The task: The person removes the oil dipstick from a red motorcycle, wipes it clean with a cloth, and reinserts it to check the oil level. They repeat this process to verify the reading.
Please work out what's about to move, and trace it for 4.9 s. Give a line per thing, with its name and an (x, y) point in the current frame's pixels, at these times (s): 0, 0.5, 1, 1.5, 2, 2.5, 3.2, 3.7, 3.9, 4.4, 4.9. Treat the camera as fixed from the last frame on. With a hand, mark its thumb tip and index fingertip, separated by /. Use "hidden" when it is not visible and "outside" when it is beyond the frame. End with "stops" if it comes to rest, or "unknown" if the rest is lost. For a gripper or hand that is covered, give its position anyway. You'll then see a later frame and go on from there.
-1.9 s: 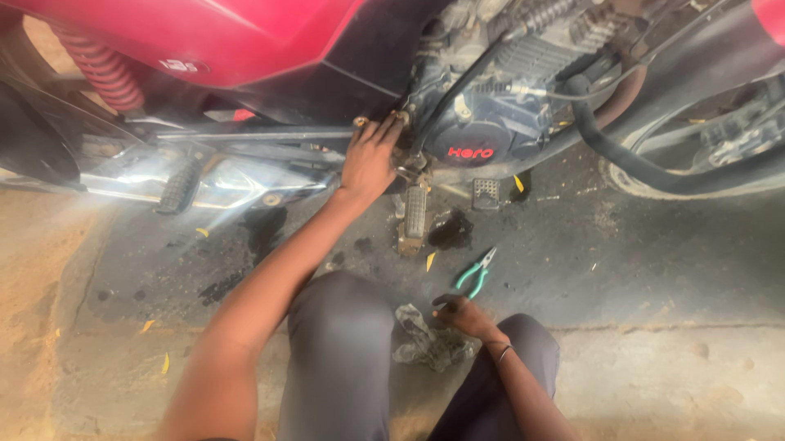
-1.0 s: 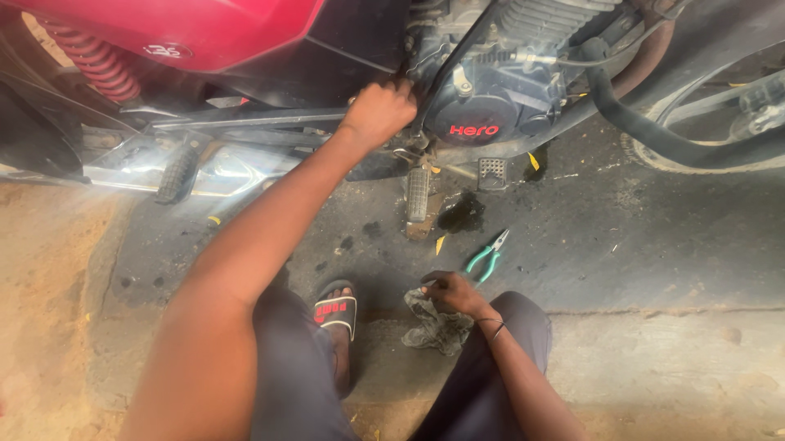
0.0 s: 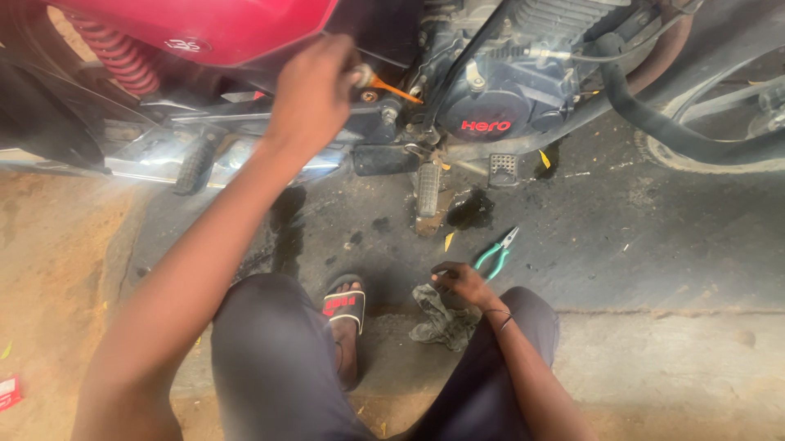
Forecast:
orange oil dipstick: (383, 85) (326, 119) (338, 201) (345, 209) (339, 212) (349, 216) (344, 217) (327, 208) (330, 198) (427, 75) (427, 75)
left hand: (351, 80)/(346, 68) (243, 123)/(234, 126) (260, 240)/(263, 231) (267, 250)/(267, 244) (258, 255)/(256, 248) (264, 253)/(261, 246) (257, 250)/(256, 246) (246, 249)/(245, 242) (255, 249)/(256, 241) (264, 239)/(279, 229) (294, 250)/(306, 241)
right hand: (434, 279)/(433, 274) (435, 268)/(434, 272) (410, 197)/(400, 168) (405, 188)/(402, 192) (393, 186)/(387, 179) (412, 172)/(415, 163) (406, 173)/(408, 169) (414, 173)/(416, 168) (414, 178)/(417, 175) (435, 187)/(437, 182) (418, 331)/(417, 326)

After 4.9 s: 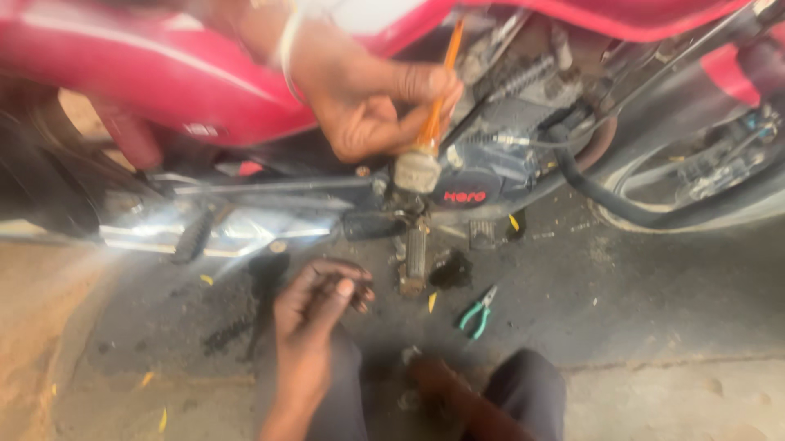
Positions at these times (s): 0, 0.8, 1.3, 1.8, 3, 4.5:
orange oil dipstick: (438, 108) (438, 108) (438, 108) (438, 108) (438, 108) (319, 132)
grey cloth rag: (413, 380) (438, 373) (468, 367) (454, 383) (218, 372) (406, 325)
left hand: (348, 284)/(356, 277) (463, 275)/(468, 258) (473, 363)/(482, 296) (438, 342)/(438, 327) (235, 397)/(229, 399) (271, 131)/(238, 85)
right hand: (418, 383)/(416, 378) (452, 345)/(444, 335) (488, 347)/(486, 330) (445, 334)/(460, 294) (720, 174)/(709, 173) (704, 186)/(782, 149)

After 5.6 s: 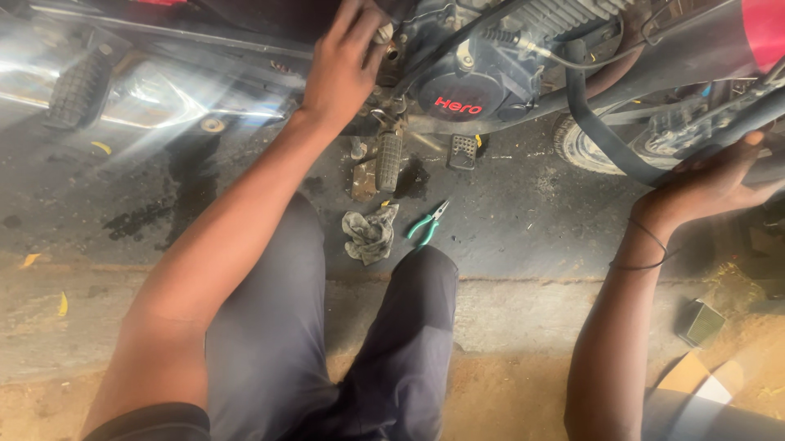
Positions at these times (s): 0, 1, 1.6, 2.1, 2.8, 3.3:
orange oil dipstick: (384, 34) hidden hidden hidden (390, 46) (394, 58)
left hand: (386, 46)/(382, 28) (385, 67)/(401, 32) (383, 69)/(398, 39) (387, 90)/(395, 26) (409, 77)/(391, 27) (397, 63)/(379, 51)
right hand: (755, 136)/(773, 130) (737, 136)/(771, 131) (734, 138)/(756, 141) (738, 141)/(755, 145) (726, 135)/(741, 134) (715, 138)/(753, 129)

